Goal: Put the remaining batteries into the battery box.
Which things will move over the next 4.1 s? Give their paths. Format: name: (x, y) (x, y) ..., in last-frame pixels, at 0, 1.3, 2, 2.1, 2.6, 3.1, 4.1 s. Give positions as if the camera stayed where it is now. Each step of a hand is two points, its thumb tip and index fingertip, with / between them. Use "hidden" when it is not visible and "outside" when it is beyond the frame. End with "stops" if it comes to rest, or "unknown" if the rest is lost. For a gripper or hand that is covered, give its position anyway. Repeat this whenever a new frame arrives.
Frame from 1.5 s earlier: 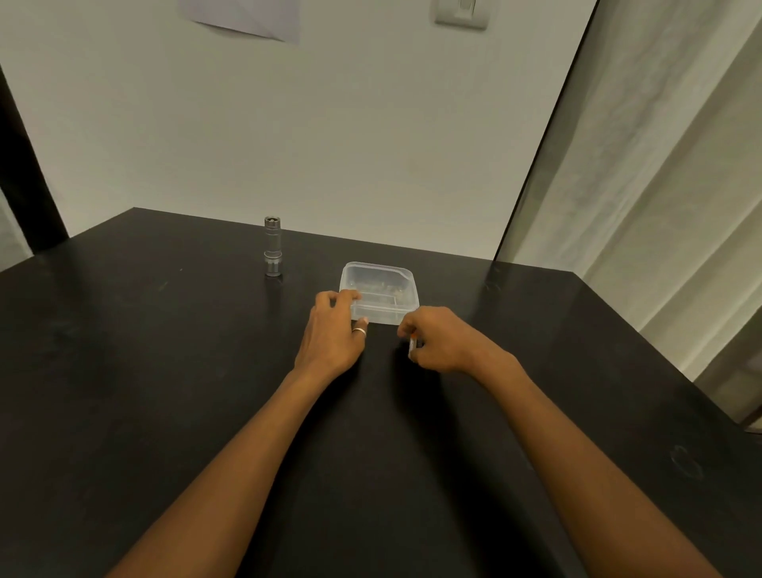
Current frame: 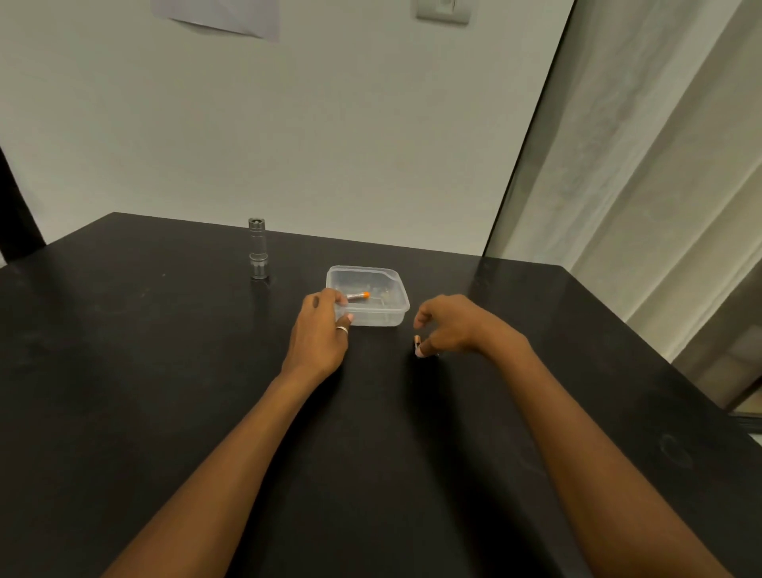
clear plastic battery box: (368, 296) (368, 296) (368, 296) (368, 296) (368, 296) (362, 292) (373, 275)
black and orange battery: (418, 346) (357, 294) (357, 294) (357, 294) hidden hidden hidden
black and orange battery: hidden (432, 344) (427, 332) (419, 302) (359, 303) hidden hidden
left hand: (348, 312)/(346, 300) (350, 314)/(346, 300) (350, 314)/(347, 300) (350, 314)/(345, 300) (347, 315)/(345, 300) (340, 330)/(322, 276) (348, 320)/(330, 288)
right hand: (417, 353)/(416, 332) (408, 280)/(414, 284) (433, 333)/(437, 338) (432, 307)/(425, 304) (372, 297)/(363, 301) (348, 328)/(348, 318) (364, 301)/(368, 276)

